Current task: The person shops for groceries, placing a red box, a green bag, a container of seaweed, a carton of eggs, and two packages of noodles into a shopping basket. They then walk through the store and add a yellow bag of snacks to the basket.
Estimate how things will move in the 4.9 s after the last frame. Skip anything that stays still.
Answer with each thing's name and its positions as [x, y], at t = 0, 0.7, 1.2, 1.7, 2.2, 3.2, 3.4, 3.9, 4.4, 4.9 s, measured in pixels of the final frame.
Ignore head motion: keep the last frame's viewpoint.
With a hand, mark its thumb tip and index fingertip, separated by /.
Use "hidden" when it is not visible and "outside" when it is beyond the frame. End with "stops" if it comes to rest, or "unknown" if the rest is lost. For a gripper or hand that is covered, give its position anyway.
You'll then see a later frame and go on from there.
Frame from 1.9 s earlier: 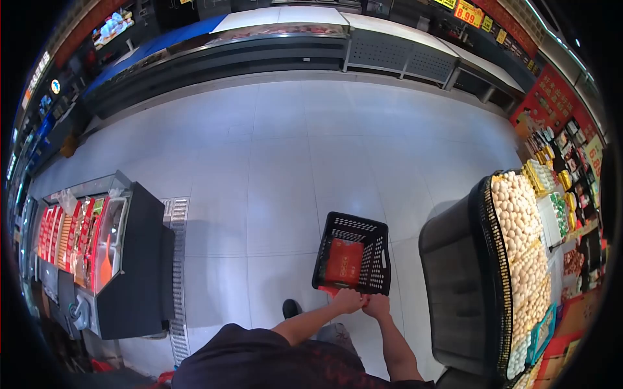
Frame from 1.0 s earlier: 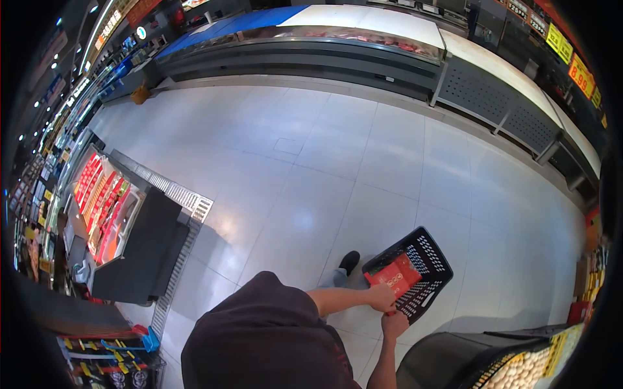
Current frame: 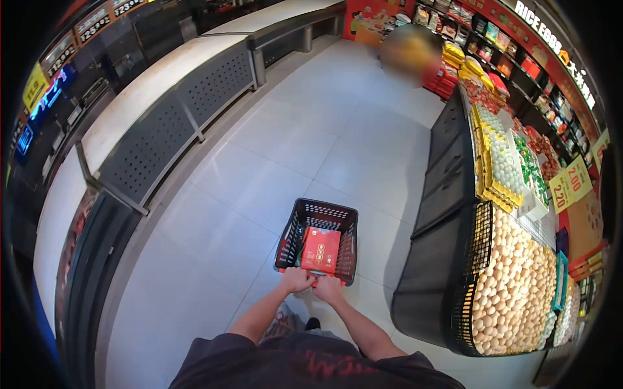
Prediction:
black shopping basket with red handle: [318, 241] [324, 181] [363, 141] [401, 110] [421, 97] [448, 86] [456, 87] [473, 96] [491, 106] [510, 124]
left hand: [314, 278]/[304, 280] [339, 196]/[333, 200] [376, 154]/[369, 156] [403, 119]/[397, 122] [417, 100]/[412, 101] [444, 85]/[440, 86] [450, 85]/[447, 86] [466, 90]/[463, 90] [486, 101]/[483, 101] [505, 118]/[503, 118]
right hand: [315, 286]/[320, 285] [344, 209]/[349, 208] [372, 160]/[377, 162] [402, 126]/[404, 129] [416, 104]/[418, 107] [443, 87]/[444, 90] [449, 88]/[450, 89] [464, 92]/[465, 94] [483, 102]/[484, 104] [503, 119]/[503, 121]

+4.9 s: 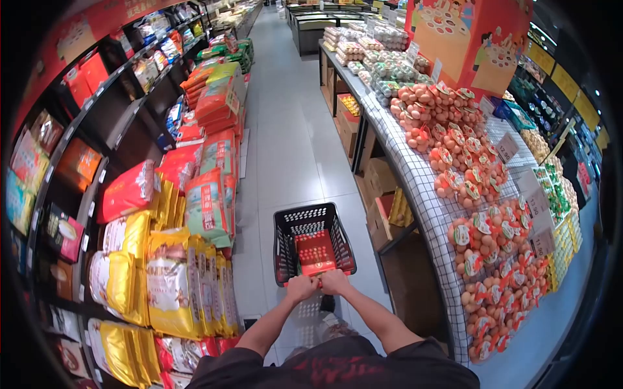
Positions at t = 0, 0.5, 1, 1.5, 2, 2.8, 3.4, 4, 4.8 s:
black shopping basket with red handle: [312, 245] [296, 164] [289, 115] [296, 86] [291, 71] [299, 66] [298, 64] [287, 61] [286, 80]
small clear egg carton with green label: hidden [356, 68] [356, 68] [356, 68] [356, 68] [355, 68] [350, 62] [341, 59] [293, 90]
left hand: [317, 277]/[308, 283] [299, 183]/[292, 193] [289, 128]/[284, 136] [288, 96]/[283, 101] [288, 77]/[284, 83] [289, 68]/[285, 73] stops
right hand: [324, 285]/[327, 283] [307, 196]/[308, 194] [293, 136]/[296, 135] [292, 99]/[294, 100] [290, 82]/[292, 83] [354, 64]/[364, 68] [348, 59]/[351, 64] [343, 54]/[345, 60] [290, 89]/[292, 91]

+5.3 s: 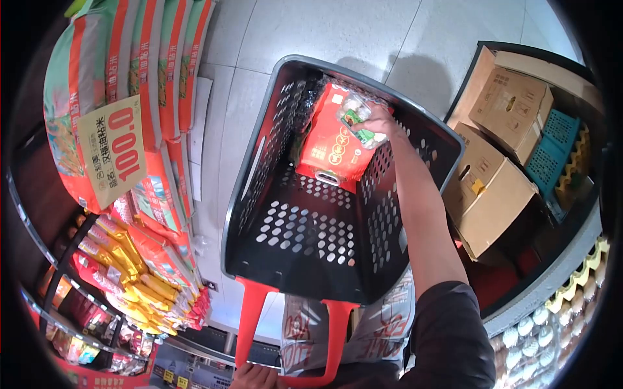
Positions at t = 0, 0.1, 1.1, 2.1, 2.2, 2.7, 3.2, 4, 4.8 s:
black shopping basket with red handle: [326, 185] [327, 184] [512, 187] hidden hidden hidden hidden hidden hidden
left hand: [276, 376]/[269, 375] [277, 377]/[269, 376] outside unknown
right hand: [354, 128]/[367, 103] [361, 128]/[369, 100] [362, 343]/[361, 324] unknown

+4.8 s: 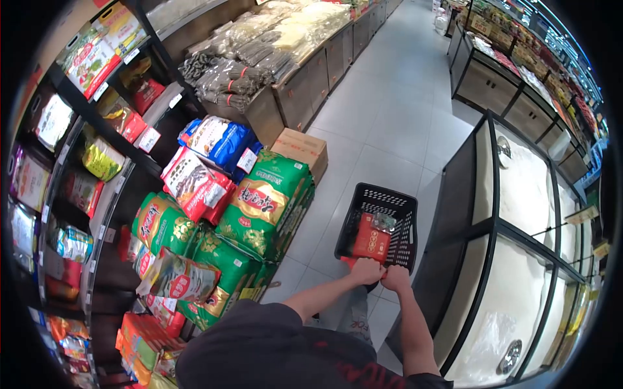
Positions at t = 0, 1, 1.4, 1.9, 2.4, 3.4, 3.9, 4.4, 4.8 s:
black shopping basket with red handle: [378, 230] [376, 88] [373, 64] [364, 51] [355, 53] [359, 51] [359, 52] [358, 50] [349, 18]
flat pack of yellowish square noodles: [289, 44] [289, 44] [289, 44] [289, 44] [286, 49] [284, 47] [283, 46] [289, 31] [339, 32]
left hand: [383, 268]/[373, 272] [395, 102]/[390, 110] [386, 74]/[381, 81] [344, 50]/[341, 47] [297, 38]/[287, 32] [294, 34]/[289, 33] [291, 31]/[288, 32] [291, 14]/[290, 14] [322, 8]/[322, 7]
right hand: [384, 277]/[389, 276] [398, 111]/[402, 113] [388, 80]/[392, 82] [381, 62]/[383, 63] [377, 57]/[377, 58] [378, 58]/[380, 59] [378, 58]/[379, 60] [376, 57]/[376, 59] [342, 19]/[334, 25]

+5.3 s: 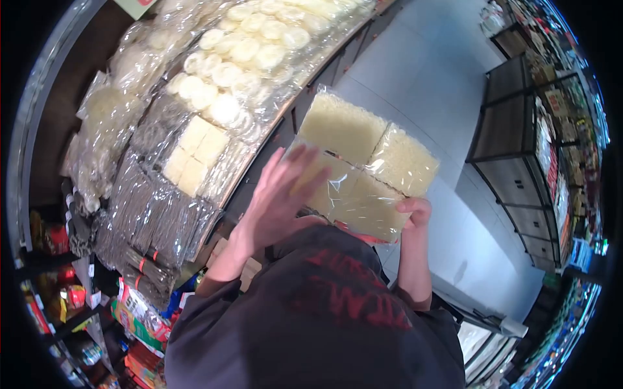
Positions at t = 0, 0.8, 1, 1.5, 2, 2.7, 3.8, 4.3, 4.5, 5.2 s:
black shopping basket with red handle: [349, 181] [349, 181] [349, 181] [349, 181] [349, 181] [363, 163] [396, 148] [385, 117] [378, 103] [414, 67]
flat pack of yellowish square noodles: [360, 167] [405, 193] [410, 200] [426, 218] [423, 220] [360, 184] [424, 38] stops
left hand: [315, 219]/[327, 167] [361, 153]/[366, 142] [369, 162]/[373, 151] [393, 182]/[400, 170] [370, 213]/[368, 204] [358, 230]/[356, 232] [359, 223]/[360, 220] [366, 178]/[364, 174] [366, 163]/[366, 161] [388, 103]/[389, 101]
right hand: [401, 206]/[390, 165] [450, 226]/[460, 200] [452, 238]/[464, 210] [459, 264]/[471, 240] [437, 225]/[438, 221] [363, 181]/[365, 180] [384, 204]/[379, 199] [377, 184]/[382, 183] [377, 165]/[383, 165] [398, 115]/[402, 114]

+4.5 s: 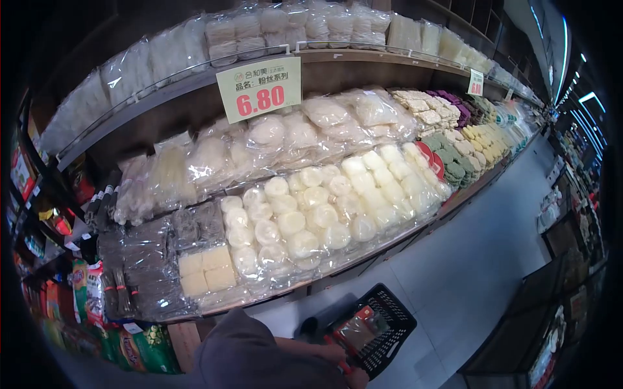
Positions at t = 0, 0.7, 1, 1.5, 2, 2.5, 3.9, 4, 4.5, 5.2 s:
black shopping basket with red handle: [370, 331] [449, 299] [475, 291] [495, 237] [498, 214] [518, 215] [504, 209] [503, 210] [503, 207] [499, 203]
long pack of white noodle bundles: [387, 180] [387, 180] [387, 180] [387, 180] [387, 180] [387, 180] [397, 180] [397, 182] [444, 169] [480, 166]
left hand: [335, 363]/[337, 361] [389, 324]/[392, 322] [408, 308]/[407, 306] [441, 283]/[441, 282] [460, 271]/[460, 271] [489, 250]/[488, 249] [421, 173]/[405, 171] [418, 173]/[405, 171] [465, 154]/[460, 153] [485, 155]/[497, 168]
right hand: [345, 369]/[351, 370] [393, 335]/[399, 334] [412, 321]/[416, 319] [444, 295]/[447, 298] [466, 281]/[467, 282] [482, 265]/[483, 269] [486, 259]/[489, 260] [485, 260]/[488, 262] [485, 260]/[488, 263] [479, 266]/[480, 269]

